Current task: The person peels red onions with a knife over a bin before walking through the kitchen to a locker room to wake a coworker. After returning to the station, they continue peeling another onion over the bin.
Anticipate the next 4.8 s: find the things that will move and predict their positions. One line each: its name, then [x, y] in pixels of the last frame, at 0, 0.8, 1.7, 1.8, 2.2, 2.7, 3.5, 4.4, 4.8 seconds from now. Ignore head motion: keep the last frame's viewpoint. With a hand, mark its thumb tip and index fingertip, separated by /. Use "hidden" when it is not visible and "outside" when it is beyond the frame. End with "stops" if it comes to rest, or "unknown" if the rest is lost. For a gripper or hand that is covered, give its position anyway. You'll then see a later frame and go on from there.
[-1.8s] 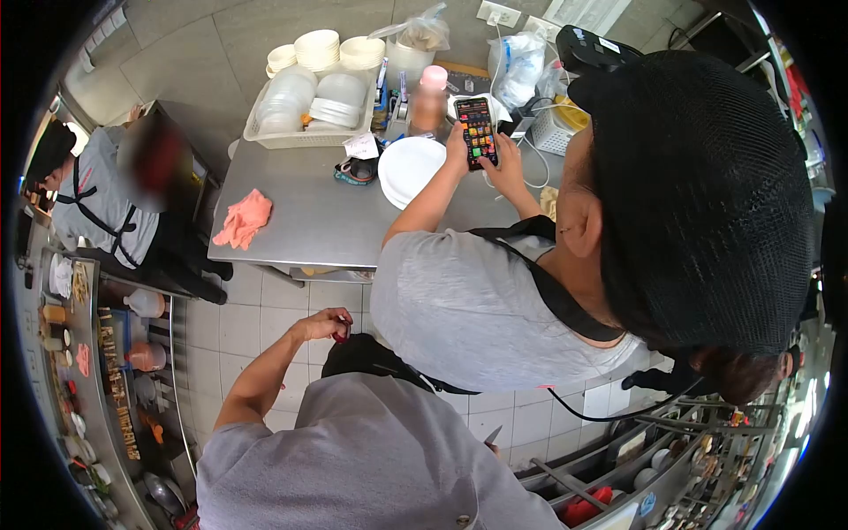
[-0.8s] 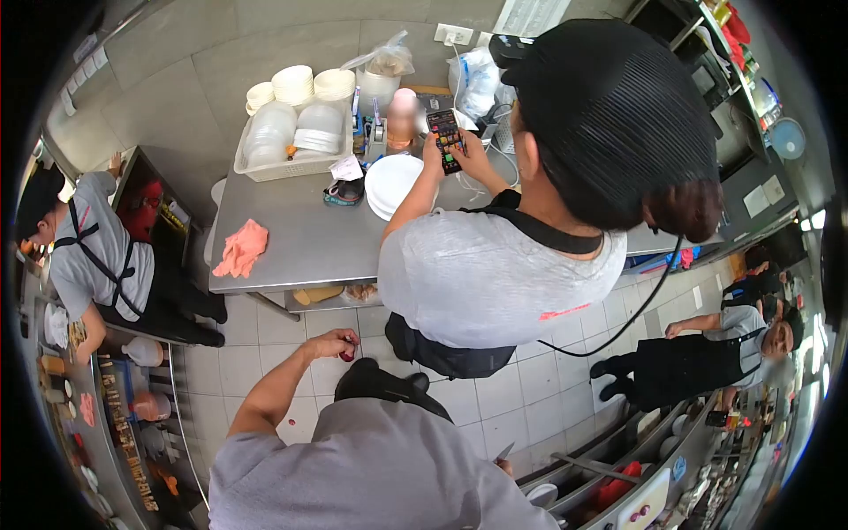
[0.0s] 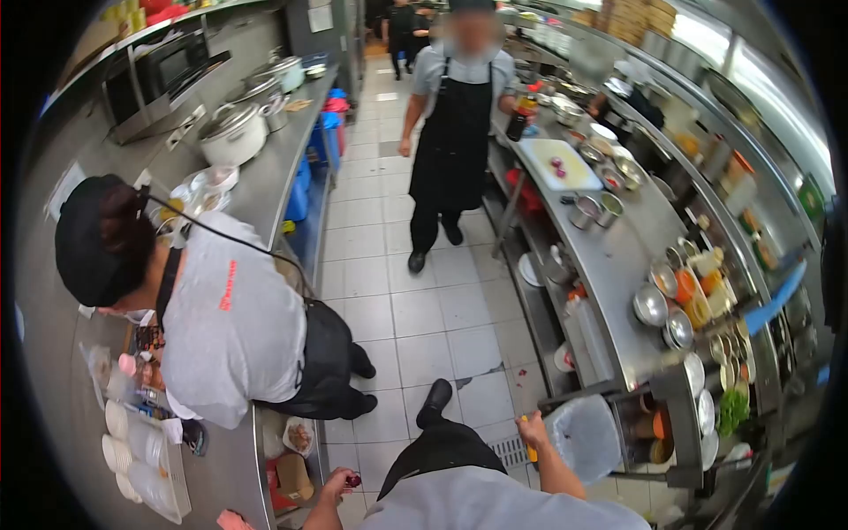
small red onion: [352, 481] [581, 449] [649, 421] [655, 413] [689, 363] [703, 357] [694, 360] [689, 381] [693, 389]
long knife with yellow handle: [525, 419] [640, 450] [683, 409] [686, 404] [710, 372] [718, 346] [704, 345] [707, 371] [704, 374]
left hand: [354, 474]/[352, 473] [585, 445]/[583, 440] [653, 417]/[645, 413] [660, 410]/[652, 405] [690, 370]/[686, 353] [702, 365]/[701, 344] [696, 370]/[694, 348] [692, 379]/[687, 368] [696, 392]/[692, 376]
right hand: [519, 421]/[535, 412] [630, 473]/[638, 462] [682, 438]/[679, 430] [686, 432]/[683, 423] [711, 401]/[703, 390] [722, 376]/[712, 365] [710, 374]/[699, 364] [710, 397]/[701, 389] [708, 401]/[698, 391]

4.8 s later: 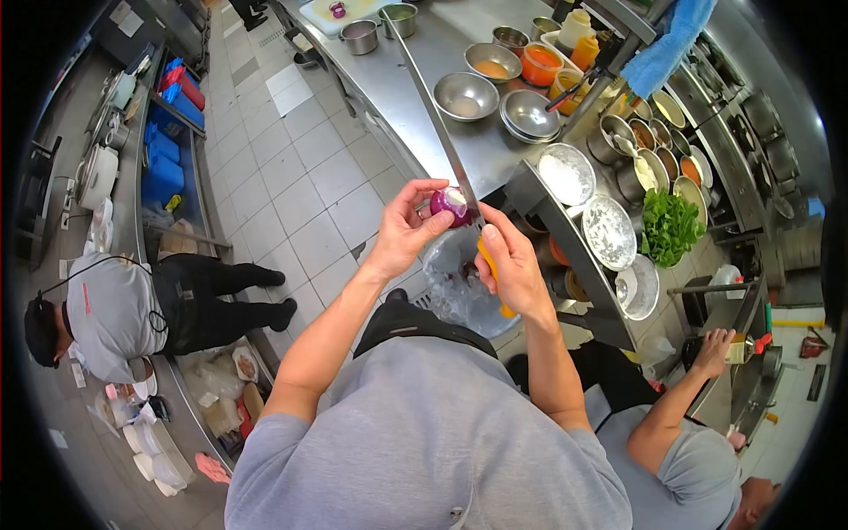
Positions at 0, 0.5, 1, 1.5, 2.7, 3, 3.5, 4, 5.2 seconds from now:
small red onion: [449, 207] [431, 212] [431, 224] [441, 266] [421, 206] [429, 214] [410, 215] [417, 269] [438, 222]
long knife with yellow handle: [460, 176] [475, 179] [442, 193] [472, 222] [413, 172] [459, 165] [518, 214] [489, 239] [475, 200]
left hand: [449, 213]/[447, 183] [422, 212]/[437, 192] [437, 235]/[430, 208] [430, 264]/[447, 249] [402, 210]/[420, 195] [410, 216]/[427, 198] [387, 214]/[412, 195] [410, 268]/[412, 257] [435, 223]/[443, 208]
right hand: [485, 228]/[470, 209] [494, 230]/[481, 212] [467, 251]/[453, 229] [490, 263]/[473, 254] [455, 265]/[452, 216] [477, 240]/[465, 209] [526, 254]/[516, 236] [504, 278]/[507, 271] [489, 251]/[482, 235]

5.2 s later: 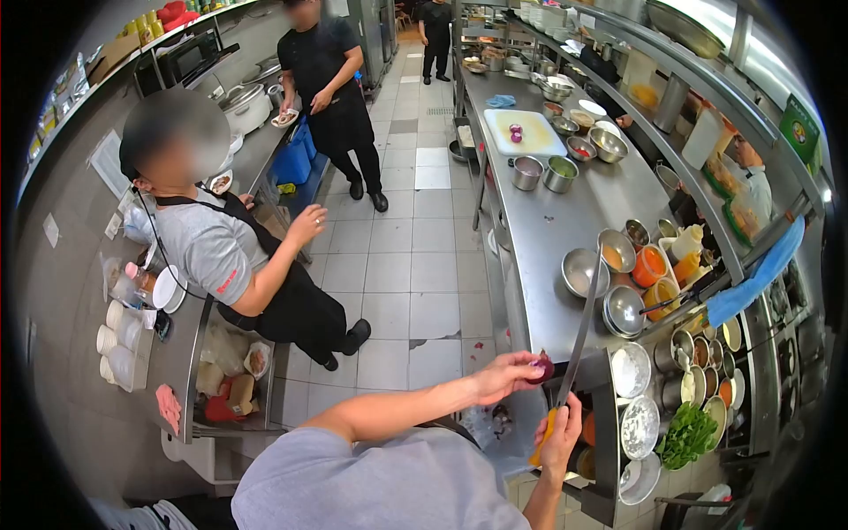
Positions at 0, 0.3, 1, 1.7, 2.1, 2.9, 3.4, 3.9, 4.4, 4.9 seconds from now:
small red onion: [538, 370] [542, 343] [528, 362] [505, 378] [500, 378] [500, 390] [484, 387] [474, 390] [483, 384] [496, 370]
long knife with yellow handle: [572, 367] [580, 357] [581, 355] [557, 373] [545, 372] [550, 378] [538, 371] [530, 365] [537, 357] [546, 350]
left hand: [537, 370]/[545, 361] [541, 344]/[549, 333] [531, 359]/[535, 355] [506, 369]/[510, 379] [499, 368]/[505, 379] [503, 383]/[503, 390] [489, 380]/[489, 386] [481, 381]/[482, 389] [488, 377]/[489, 383] [499, 362]/[502, 369]
right hand: [565, 407]/[562, 393] [571, 399]/[570, 383] [572, 397]/[570, 380] [548, 407]/[549, 395] [540, 404]/[538, 395] [545, 405]/[544, 397] [535, 399]/[533, 390] [527, 398]/[525, 389] [533, 393]/[529, 385] [543, 387]/[537, 379]

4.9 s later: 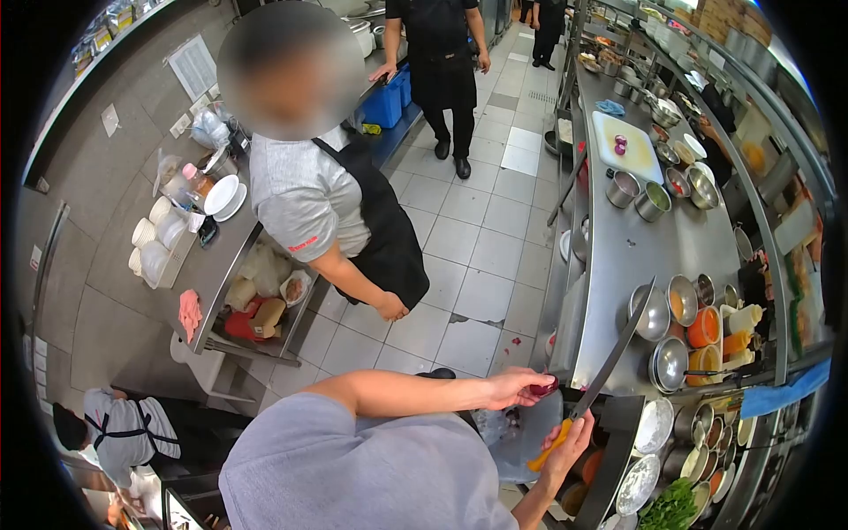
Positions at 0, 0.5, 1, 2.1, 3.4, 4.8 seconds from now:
small red onion: [543, 384] [556, 390] [571, 391] [606, 387] [592, 396] [605, 451]
long knife with yellow handle: [599, 382] [606, 390] [619, 398] [628, 372] [616, 420] [641, 455]
left hand: [550, 378]/[549, 385] [564, 383]/[562, 388] [576, 383]/[576, 387] [606, 388]/[610, 376] [588, 377]/[602, 393] [602, 460]/[606, 438]
right hand: [583, 418]/[579, 407] [589, 426]/[586, 414] [597, 436]/[595, 423] [614, 418]/[619, 397] [597, 468]/[602, 453] [615, 487]/[615, 467]

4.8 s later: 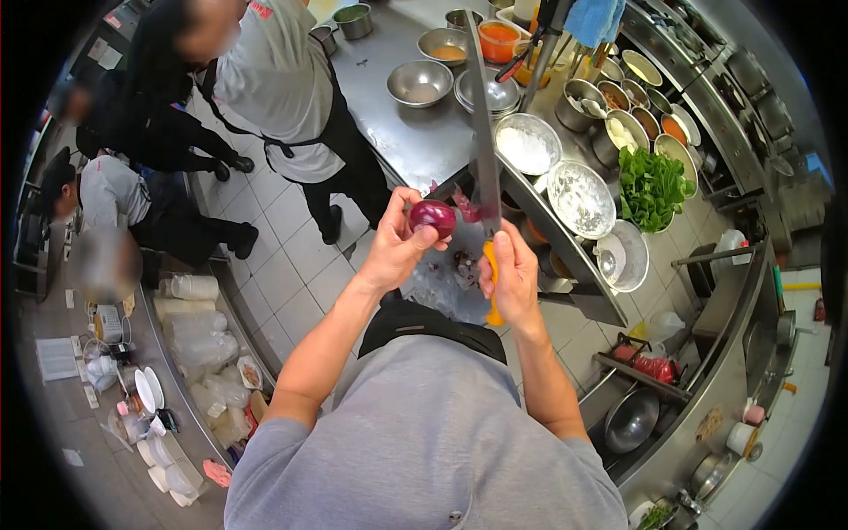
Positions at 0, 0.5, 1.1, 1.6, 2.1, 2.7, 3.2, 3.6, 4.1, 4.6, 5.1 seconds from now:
small red onion: [432, 219] [433, 213] [439, 228] [438, 231] [416, 219] [415, 212] [406, 212] [399, 212] [383, 212] [374, 216] [331, 208]
long knife with yellow handle: [488, 179] [477, 195] [455, 189] [441, 185] [454, 182] [429, 177] [420, 175] [417, 173] [398, 172] [377, 171] [429, 211]
left hand: [433, 230]/[422, 208] [417, 209]/[436, 193] [424, 220]/[439, 217] [426, 225]/[439, 218] [409, 228]/[402, 201] [417, 235]/[395, 207] [410, 237]/[384, 207] [405, 238]/[375, 207] [383, 237]/[360, 205] [370, 242]/[356, 207] [308, 213]/[320, 198]
right hand: [500, 233]/[484, 216] [498, 249]/[486, 225] [477, 249]/[467, 224] [469, 250]/[461, 224] [476, 238]/[471, 219] [454, 226]/[437, 208] [444, 228]/[429, 211] [439, 224]/[424, 209] [423, 223]/[404, 211] [398, 222]/[385, 210] [447, 246]/[455, 227]

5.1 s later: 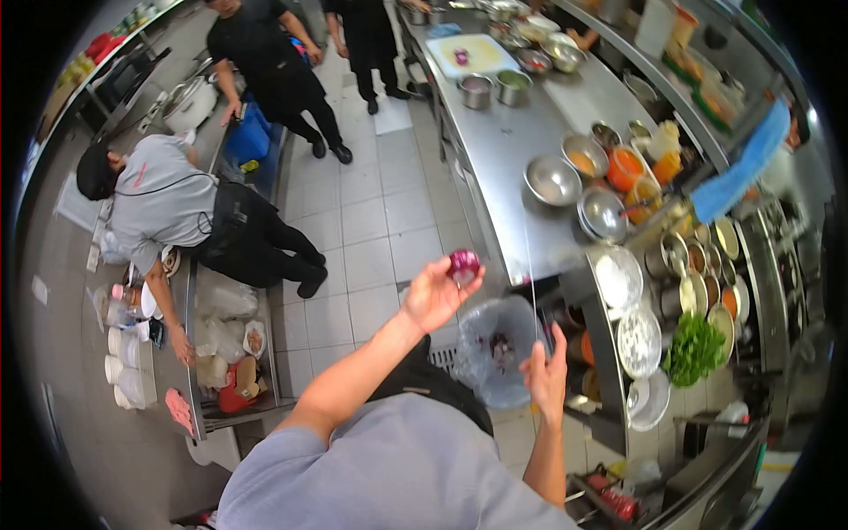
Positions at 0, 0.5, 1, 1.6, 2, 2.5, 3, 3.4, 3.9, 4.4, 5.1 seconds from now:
small red onion: [462, 266] [382, 267] [351, 172] [432, 53] [443, 38] [439, 37] hidden hidden hidden hidden hidden
long knife with yellow handle: [535, 307] [515, 282] [464, 164] [506, 105] [463, 45] hidden hidden hidden hidden hidden hidden
left hand: [447, 263]/[462, 255] [372, 260]/[379, 256] [350, 164]/[352, 166] [431, 52]/[427, 46] [438, 41]/[440, 30] [351, 63]/[354, 66] [323, 46]/[322, 50] [310, 46]/[307, 50] [325, 3]/[325, 5] [318, 19]/[317, 22] outside
right hand: [538, 343]/[547, 329] [514, 314]/[530, 318] [454, 182]/[473, 186] [492, 123]/[502, 116] [456, 49]/[464, 45] [383, 72]/[385, 75] [370, 52]/[368, 52] [359, 40]/[360, 38] [360, 24]/[358, 24] outside outside

